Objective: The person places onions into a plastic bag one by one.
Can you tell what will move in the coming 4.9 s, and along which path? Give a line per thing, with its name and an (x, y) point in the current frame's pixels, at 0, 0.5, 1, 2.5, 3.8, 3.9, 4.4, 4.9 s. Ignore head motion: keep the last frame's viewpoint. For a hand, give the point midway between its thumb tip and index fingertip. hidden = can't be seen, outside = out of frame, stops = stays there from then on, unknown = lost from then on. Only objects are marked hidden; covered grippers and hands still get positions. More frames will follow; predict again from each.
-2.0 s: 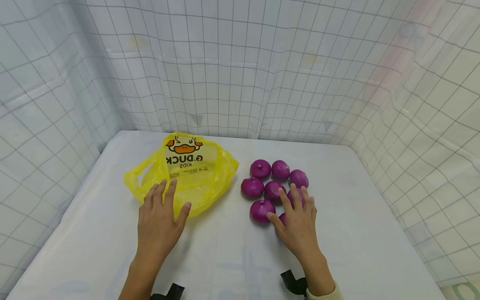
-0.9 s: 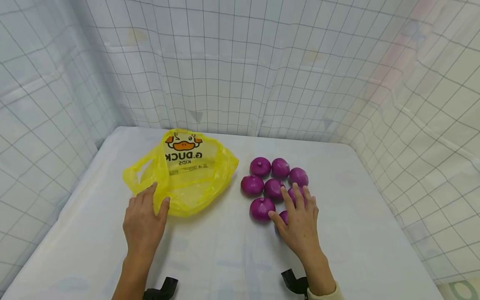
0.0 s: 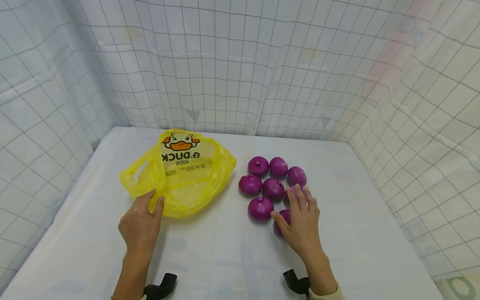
right hand: (272, 201) (278, 202) (280, 204) (278, 218) (279, 222) (279, 222) (281, 222) (281, 214)

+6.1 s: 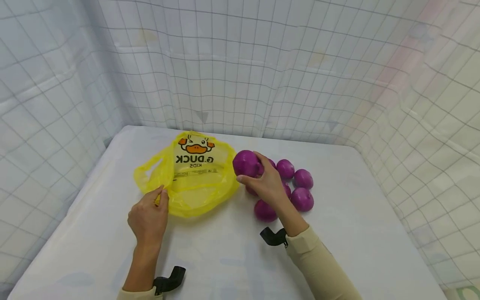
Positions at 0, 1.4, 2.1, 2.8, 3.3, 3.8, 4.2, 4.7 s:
yellow plastic bag with duck print: (194, 175) (193, 184) (192, 187) (200, 177) stops
purple onion: (246, 164) (188, 164) (186, 174) (188, 187) stops
left hand: (155, 187) (156, 187) (156, 188) (162, 190) stops
right hand: (238, 164) (181, 165) (182, 163) (290, 175) (311, 191) (302, 197) stops

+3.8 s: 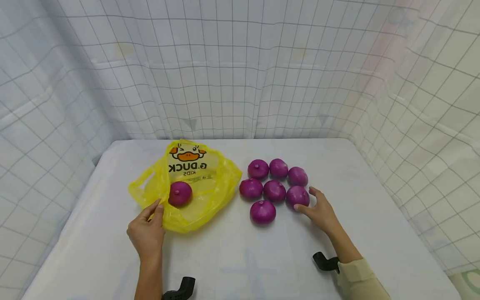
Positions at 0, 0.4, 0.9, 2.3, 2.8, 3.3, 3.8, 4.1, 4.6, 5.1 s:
purple onion: (298, 197) (297, 197) (298, 196) (208, 160) (185, 164) (180, 173) (179, 175) (178, 174) (182, 172) (193, 169)
right hand: (295, 196) (292, 196) (291, 196) (202, 160) (178, 164) (173, 172) (171, 176) (170, 176) (172, 172) (172, 170)

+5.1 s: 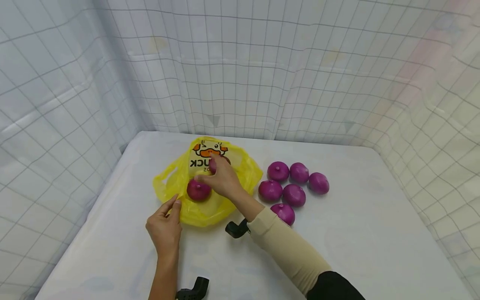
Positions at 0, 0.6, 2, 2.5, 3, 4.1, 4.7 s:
right hand: (197, 164) (217, 162) (299, 170) unknown

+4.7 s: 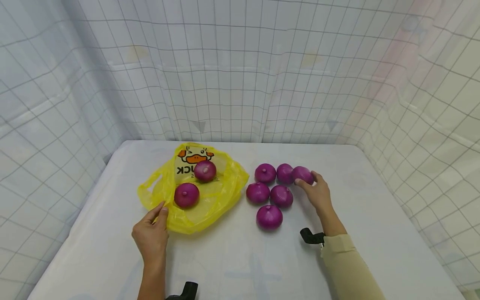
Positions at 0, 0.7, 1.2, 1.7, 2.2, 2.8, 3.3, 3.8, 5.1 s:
purple onion: (303, 177) (286, 168) (267, 165) (250, 165) (232, 166) (214, 169) (198, 174) (192, 183) (182, 190)
right hand: (298, 175) (281, 167) (262, 164) (245, 164) (227, 165) (209, 167) (192, 173) (186, 182) (216, 174)

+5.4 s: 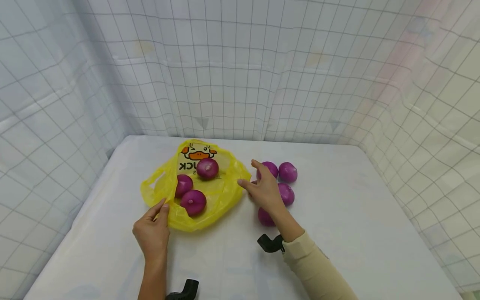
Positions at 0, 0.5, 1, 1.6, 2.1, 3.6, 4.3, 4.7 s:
purple onion: (286, 194) (286, 194) (286, 194) (286, 194) (283, 194) (285, 187) (270, 176) (257, 172)
right hand: (238, 170) (261, 172) (274, 178) (282, 184) (279, 189) (278, 184) (264, 175) (251, 171)

